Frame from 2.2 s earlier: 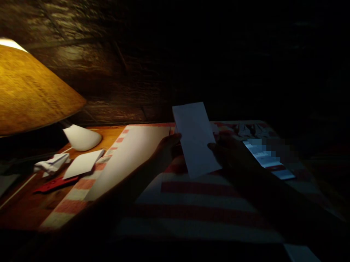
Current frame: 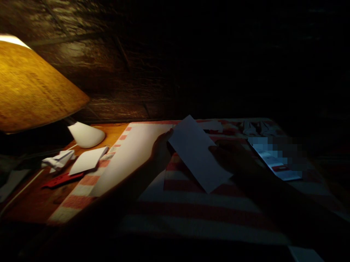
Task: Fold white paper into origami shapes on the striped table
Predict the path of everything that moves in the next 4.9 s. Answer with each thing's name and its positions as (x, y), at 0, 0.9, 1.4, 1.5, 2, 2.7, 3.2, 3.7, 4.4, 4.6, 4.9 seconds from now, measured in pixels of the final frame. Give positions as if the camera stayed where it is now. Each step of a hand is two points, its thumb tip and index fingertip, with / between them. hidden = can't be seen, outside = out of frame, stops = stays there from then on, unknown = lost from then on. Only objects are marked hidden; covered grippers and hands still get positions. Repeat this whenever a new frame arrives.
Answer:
folded white paper: (199, 154) (202, 132) (201, 143) (201, 145) (203, 153) (199, 143) (200, 145) (203, 139) (212, 160) (217, 175) (218, 179)
left hand: (175, 127)/(179, 133) (177, 132)/(168, 119) (195, 149)/(200, 148) (198, 153)/(199, 153) (198, 158)/(197, 159) (173, 126)/(168, 132) (175, 128)/(170, 133) (183, 131)/(182, 138) (195, 146)/(191, 152) (200, 155)/(196, 160) (201, 159)/(196, 162)
right hand: (208, 147)/(215, 156) (221, 140)/(216, 142) (213, 153)/(204, 145) (212, 154)/(205, 147) (216, 159)/(208, 158) (238, 126)/(240, 133) (230, 129)/(236, 140) (234, 127)/(237, 140) (221, 142)/(221, 143) (218, 148)/(219, 152) (214, 152)/(215, 154)

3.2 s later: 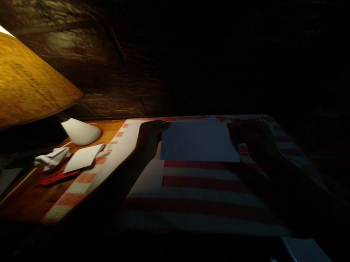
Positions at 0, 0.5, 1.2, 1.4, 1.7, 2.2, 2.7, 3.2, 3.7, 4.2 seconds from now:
folded white paper: (199, 141) (202, 136) (210, 157) (216, 171) (217, 175) (210, 180) (204, 177) (210, 194) (201, 197) (203, 197)
left hand: (173, 124)/(168, 130) (181, 127)/(180, 134) (193, 142)/(189, 149) (198, 152)/(194, 156) (200, 156)/(194, 159) (199, 156)/(191, 156) (189, 147)/(184, 149) (199, 186)/(207, 166) (204, 219)/(210, 174) (206, 220)/(210, 176)
right hand: (229, 125)/(235, 136) (232, 122)/(235, 136) (220, 138)/(220, 140) (216, 144)/(217, 148) (212, 148)/(214, 151) (205, 155)/(208, 160) (211, 157)/(215, 164) (220, 168)/(218, 167) (208, 231)/(204, 180) (212, 227)/(207, 182)

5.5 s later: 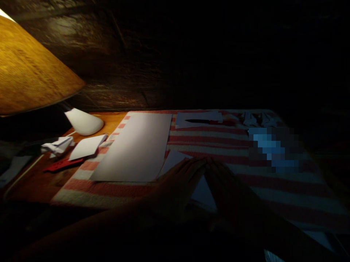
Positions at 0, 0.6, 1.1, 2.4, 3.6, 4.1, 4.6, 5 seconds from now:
folded white paper: (201, 188) (194, 181) (196, 188) (196, 182) (197, 123) (193, 141) (206, 156) (201, 141)
left hand: (206, 219)/(210, 167) (193, 201)/(186, 156) (203, 211)/(204, 161) (191, 162)/(191, 155) (191, 125)/(194, 125) (181, 125)/(178, 126) (184, 154)/(176, 151) (166, 130)/(161, 133)
right hand: (204, 215)/(204, 170) (205, 227)/(204, 170) (200, 217)/(204, 166) (219, 166)/(209, 155) (205, 123)/(201, 125) (222, 118)/(224, 122) (220, 118)/(231, 125) (223, 120)/(230, 125)

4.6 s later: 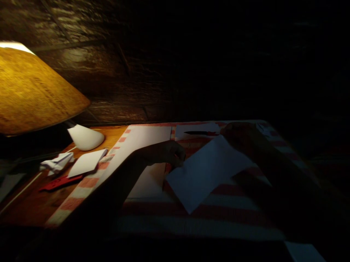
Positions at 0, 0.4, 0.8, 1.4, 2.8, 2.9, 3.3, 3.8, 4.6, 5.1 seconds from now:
folded white paper: (207, 169) (201, 153) (215, 155) (217, 162) (206, 166) (207, 161) (207, 148) (204, 148) (199, 155) (198, 153)
left hand: (185, 168)/(177, 164) (167, 143)/(162, 146) (172, 132)/(171, 137) (204, 152)/(201, 151) (194, 157)/(186, 157) (190, 155)/(183, 155) (177, 141)/(172, 143) (171, 126)/(175, 130) (193, 150)/(195, 146) (194, 147)/(195, 146)
right hand: (217, 132)/(228, 138) (220, 132)/(227, 136) (218, 136)/(222, 137) (214, 135)/(219, 139) (216, 135)/(222, 138) unknown

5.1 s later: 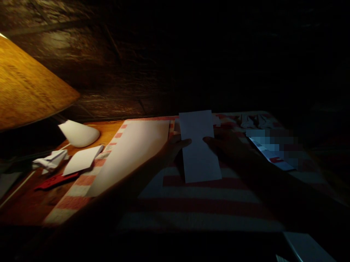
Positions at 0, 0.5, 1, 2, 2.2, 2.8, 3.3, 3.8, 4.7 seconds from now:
folded white paper: (199, 146) (198, 155) (195, 152) (198, 141) (197, 137) (194, 127) (195, 139) (197, 142) (203, 146)
left hand: (194, 141)/(195, 139) (193, 140)/(194, 136) (188, 134)/(193, 139) (194, 136)/(187, 128) (195, 139)/(179, 120) (191, 133)/(187, 128) (192, 137)/(186, 126) (195, 139)/(196, 132) (188, 135)/(184, 135)
right hand: (204, 139)/(203, 142) (201, 141)/(198, 139) (202, 140)/(200, 129) (207, 134)/(207, 124) (203, 141)/(205, 122) (207, 133)/(211, 133) (207, 138)/(210, 140) (209, 134)/(209, 132) (213, 131)/(217, 134)

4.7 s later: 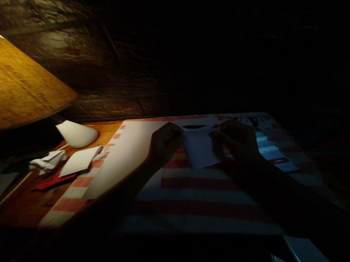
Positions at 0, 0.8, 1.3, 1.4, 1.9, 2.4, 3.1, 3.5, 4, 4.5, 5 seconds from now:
folded white paper: (201, 148) (200, 147) (199, 148) (198, 148) (198, 148) (198, 149) (196, 152) (196, 155) (198, 152) (198, 154) (199, 157)
left hand: (187, 136)/(182, 137) (184, 135)/(181, 136) (189, 136)/(185, 135) (189, 136)/(185, 138) (187, 137)/(187, 139) (187, 136)/(185, 140) (186, 138)/(185, 140) (189, 139)/(187, 142) (187, 137)/(184, 142) (186, 137)/(184, 140) (182, 138)/(180, 143)
right hand: (212, 132)/(216, 136) (210, 133)/(213, 123) (209, 135)/(211, 135) (209, 136)/(211, 137) (211, 135)/(212, 140) (212, 136)/(213, 141) (210, 139)/(212, 145) (207, 142)/(210, 147) (209, 139)/(213, 145) stops

